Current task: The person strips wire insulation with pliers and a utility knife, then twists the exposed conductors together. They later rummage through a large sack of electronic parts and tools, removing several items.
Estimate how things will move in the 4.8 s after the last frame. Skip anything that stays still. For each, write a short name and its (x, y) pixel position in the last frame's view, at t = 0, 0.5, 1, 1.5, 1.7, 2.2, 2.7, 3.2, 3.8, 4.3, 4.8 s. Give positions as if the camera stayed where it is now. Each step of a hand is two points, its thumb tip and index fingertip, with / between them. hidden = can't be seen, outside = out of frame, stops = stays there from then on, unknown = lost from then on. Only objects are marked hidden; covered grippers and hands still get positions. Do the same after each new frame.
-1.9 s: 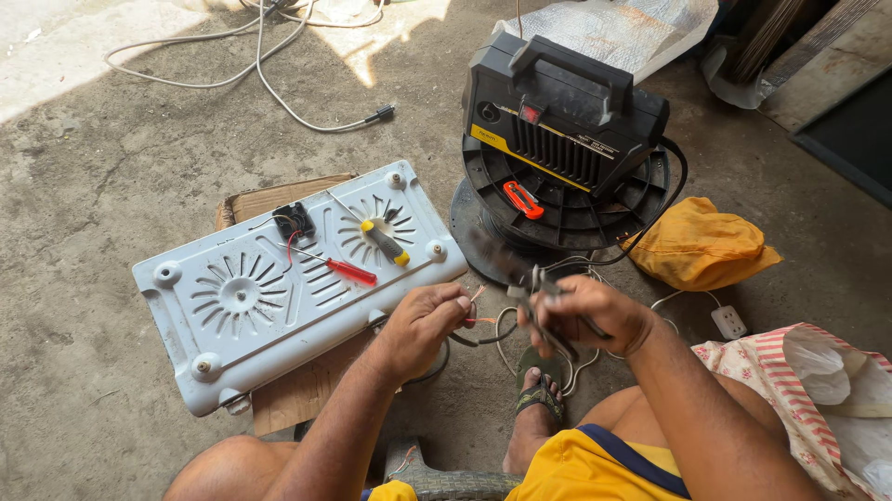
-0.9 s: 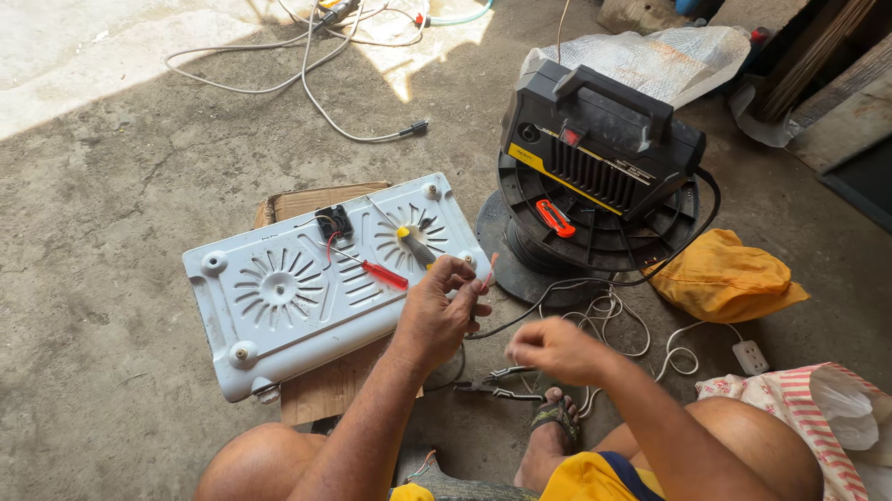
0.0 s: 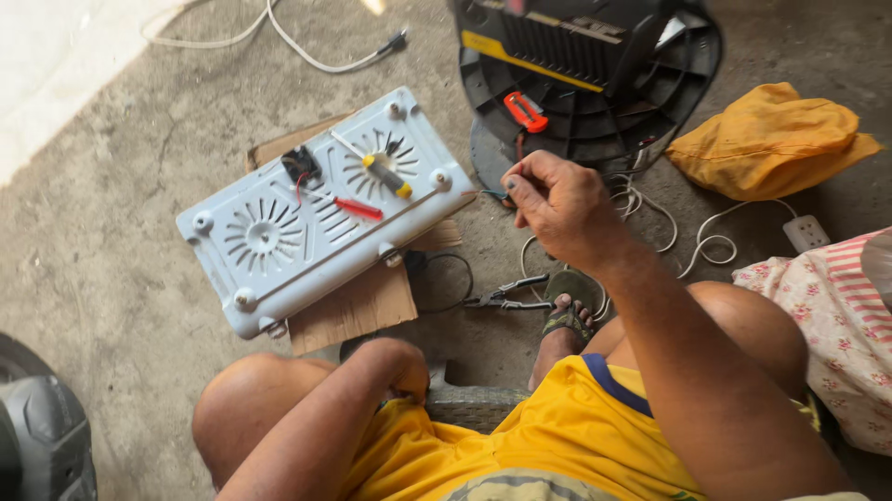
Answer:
black power cord of the black-and-yellow machine: (634, 170) (659, 214) (661, 167) (642, 136) (630, 137) (629, 139) (620, 141) (619, 135) (618, 146) (615, 144) (615, 138)
dark stove power cord with stripped ends: (467, 278) (388, 327) (445, 255) (456, 235) (458, 242) (459, 255) (440, 284) (485, 196) (494, 203) stops
left hand: (421, 377)/(412, 382) (405, 247)/(422, 249) (465, 176)/(469, 165) (481, 164)/(486, 160) (487, 169)/(490, 167) (494, 186)/(500, 172) (505, 191)/(506, 186) (498, 186)/(500, 183) (505, 201)/(505, 195) (507, 201)/(509, 193) (508, 208)/(505, 203)
right hand: (507, 183)/(507, 189) (499, 197)/(491, 198) (531, 193)/(519, 194) (538, 186)/(526, 177) (530, 195)/(526, 178) (525, 197)/(515, 183) (522, 196)/(514, 200) (508, 189)/(503, 190) (522, 198)/(518, 209) (526, 203)/(522, 215) (511, 218)/(520, 213)

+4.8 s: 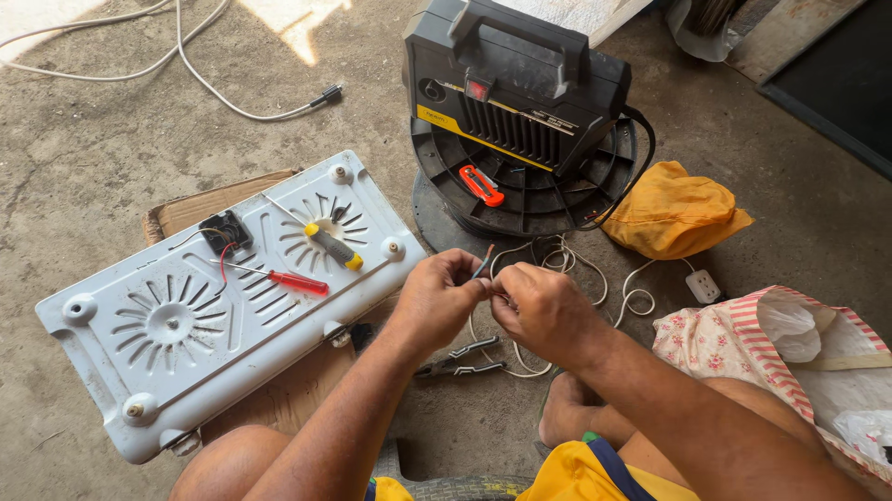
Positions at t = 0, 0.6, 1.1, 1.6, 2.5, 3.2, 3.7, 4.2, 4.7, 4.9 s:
black power cord of the black-and-yellow machine: (596, 225) (595, 237) (595, 234) (594, 240) (601, 247) (604, 228) (606, 242) (601, 225) (604, 238) (604, 235)
dark stove power cord with stripped ends: (474, 276) (471, 276) (468, 276) (465, 299) (466, 306) (440, 352) (460, 305) (463, 296) (470, 306) (470, 305)
left hand: (490, 284)/(485, 278) (486, 280)/(483, 271) (488, 275)/(482, 269) (488, 298)/(486, 280) (491, 312)/(492, 290) (478, 289)/(477, 296) (492, 306)/(492, 298) (487, 296)/(488, 303) (488, 311)/(483, 302) (491, 312)/(483, 304)
right hand: (495, 296)/(505, 292) (501, 302)/(497, 314) (502, 291)/(495, 292) (501, 286)/(499, 290) (505, 295)/(506, 298) (499, 294)/(492, 286) (503, 304)/(499, 317) (488, 330)/(495, 300) (507, 309)/(499, 334) (503, 309)/(490, 315)

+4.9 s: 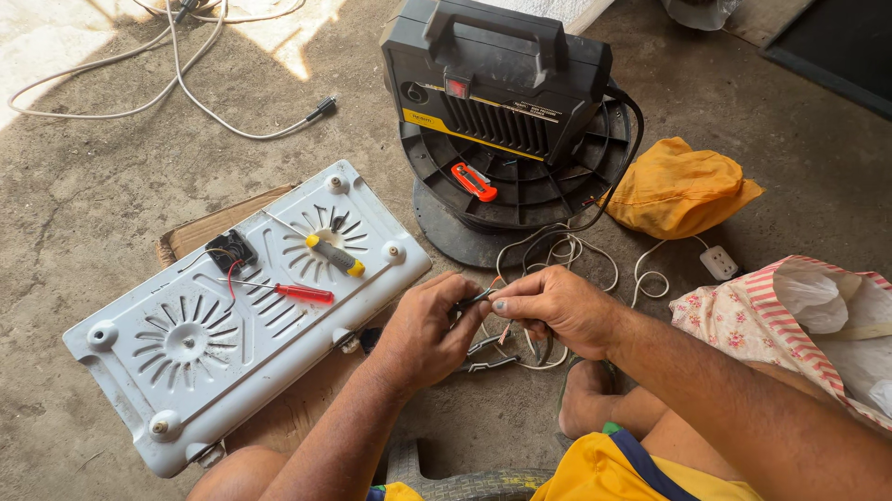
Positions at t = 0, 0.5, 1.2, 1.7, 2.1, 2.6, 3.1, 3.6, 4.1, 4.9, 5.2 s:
dark stove power cord with stripped ends: (463, 305) (462, 309) (448, 303) (461, 319) (450, 310) (455, 315) (438, 296) (446, 299) (374, 362) (413, 376) (427, 376)
left hand: (484, 309)/(475, 302) (479, 309)/(476, 294) (474, 305)/(475, 303) (479, 325)/(475, 323) (473, 324)/(475, 311) (476, 316)/(468, 314) (466, 287)/(469, 285) (473, 300)/(475, 287) (374, 273)/(384, 284) (424, 277)/(435, 289) (453, 301)/(457, 309)
right hand: (497, 306)/(487, 313) (495, 297)/(491, 305) (497, 288)/(484, 294) (495, 323)/(496, 336) (491, 319)/(491, 328) (488, 318)/(493, 322) (495, 293)/(483, 308) (493, 303)/(482, 304) (562, 268)/(562, 276) (515, 290)/(515, 282) (488, 295)/(485, 289)

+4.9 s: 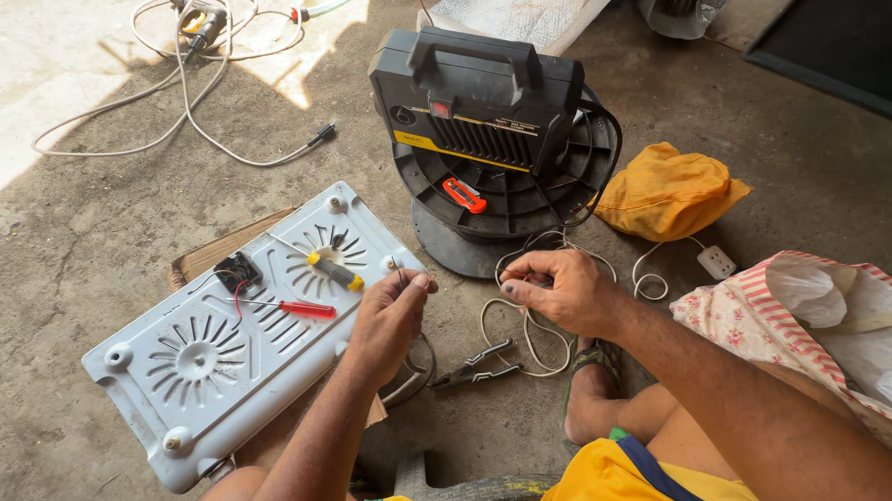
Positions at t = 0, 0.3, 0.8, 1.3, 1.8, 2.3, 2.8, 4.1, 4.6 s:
black power cord of the black-and-yellow machine: (580, 220) (580, 220) (585, 231) (572, 218) (552, 234) (544, 213) (534, 190) hidden hidden
dark stove power cord with stripped ends: (413, 376) (427, 375) (428, 377) (411, 387) (392, 388) (435, 369) (435, 369) hidden hidden
left hand: (421, 281)/(432, 292) (449, 302)/(454, 310) (452, 307)/(442, 318) (452, 308)/(448, 327) (396, 300)/(399, 301) (415, 313)/(398, 279) (415, 337)/(410, 312) outside outside
right hand: (509, 289)/(509, 281) (482, 295)/(480, 289) (489, 282)/(487, 278) (483, 290)/(488, 294) (465, 313)/(470, 311) (511, 310)/(499, 260) (512, 325)/(500, 289) outside outside

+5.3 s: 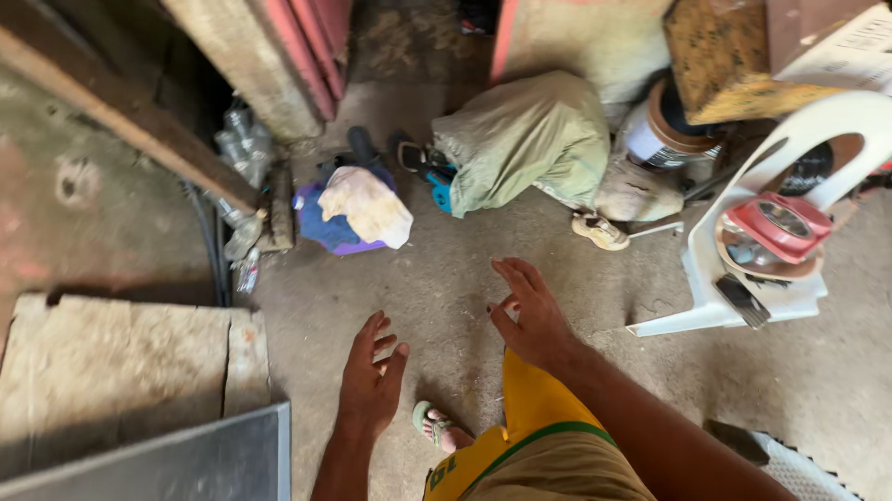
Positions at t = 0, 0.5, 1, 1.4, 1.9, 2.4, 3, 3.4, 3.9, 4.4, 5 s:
large pale green woven sack: (527, 142) (527, 142) (527, 142) (527, 142) (556, 258) (463, 318) outside outside hidden hidden outside
teal electric blower with black nozzle: (439, 188) (439, 188) (439, 188) (439, 188) (385, 221) (381, 295) (295, 407) (353, 463) outside outside outside
left hand: (403, 348)/(380, 314) (378, 261)/(366, 233) (347, 237)/(348, 237) (355, 244)/(351, 255) (358, 247)/(362, 245) (353, 293)/(355, 289) (303, 375)/(319, 379) (315, 412)/(323, 421) outside outside outside
right hand: (496, 311)/(495, 264) (459, 251)/(466, 208) (390, 245)/(411, 222) (381, 236)/(419, 219) (371, 312)/(387, 306) (350, 329)/(358, 319) (211, 450)/(252, 443) outside outside outside outside

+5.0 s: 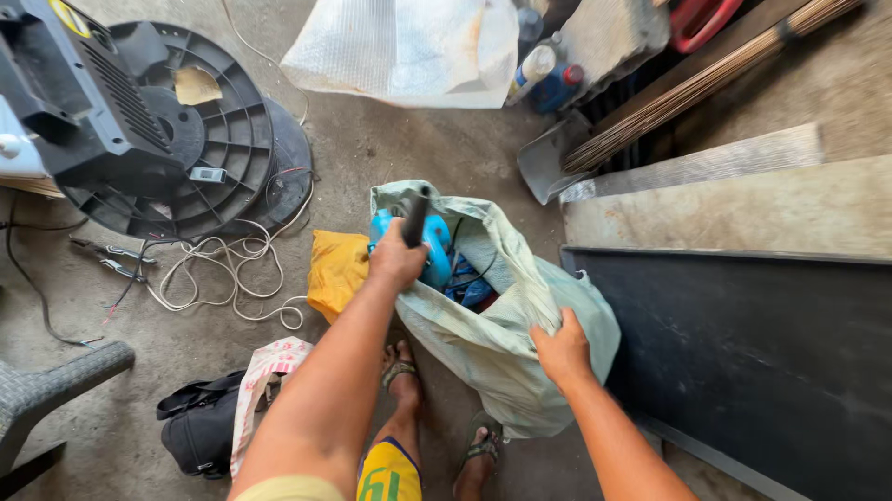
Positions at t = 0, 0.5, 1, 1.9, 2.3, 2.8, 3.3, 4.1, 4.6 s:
large pale green woven sack: (509, 320) (494, 281) (503, 279) (486, 296) (467, 292) (463, 285) (493, 293) (469, 267) (461, 267)
teal electric blower with black nozzle: (414, 248) (348, 169) (355, 162) (311, 162) stops
blue plastic bag: (470, 283) (470, 283) (470, 283) (470, 283) (450, 232) (401, 196) (392, 203) stops
left hand: (427, 247)/(410, 229) (311, 142)/(294, 153) (364, 168)/(348, 146) (425, 344)/(432, 316) (426, 265)/(412, 211) (377, 201)/(362, 181) (388, 326)/(376, 255) (425, 306)/(420, 288) (422, 311)/(416, 280)
right hand: (534, 326)/(555, 311) (520, 320)/(539, 303) (512, 296)/(537, 287) (433, 289)/(434, 286) (494, 320)/(511, 288) (466, 298)/(462, 287) (443, 339)/(427, 324) (436, 320)/(434, 308) (473, 287)/(475, 237)

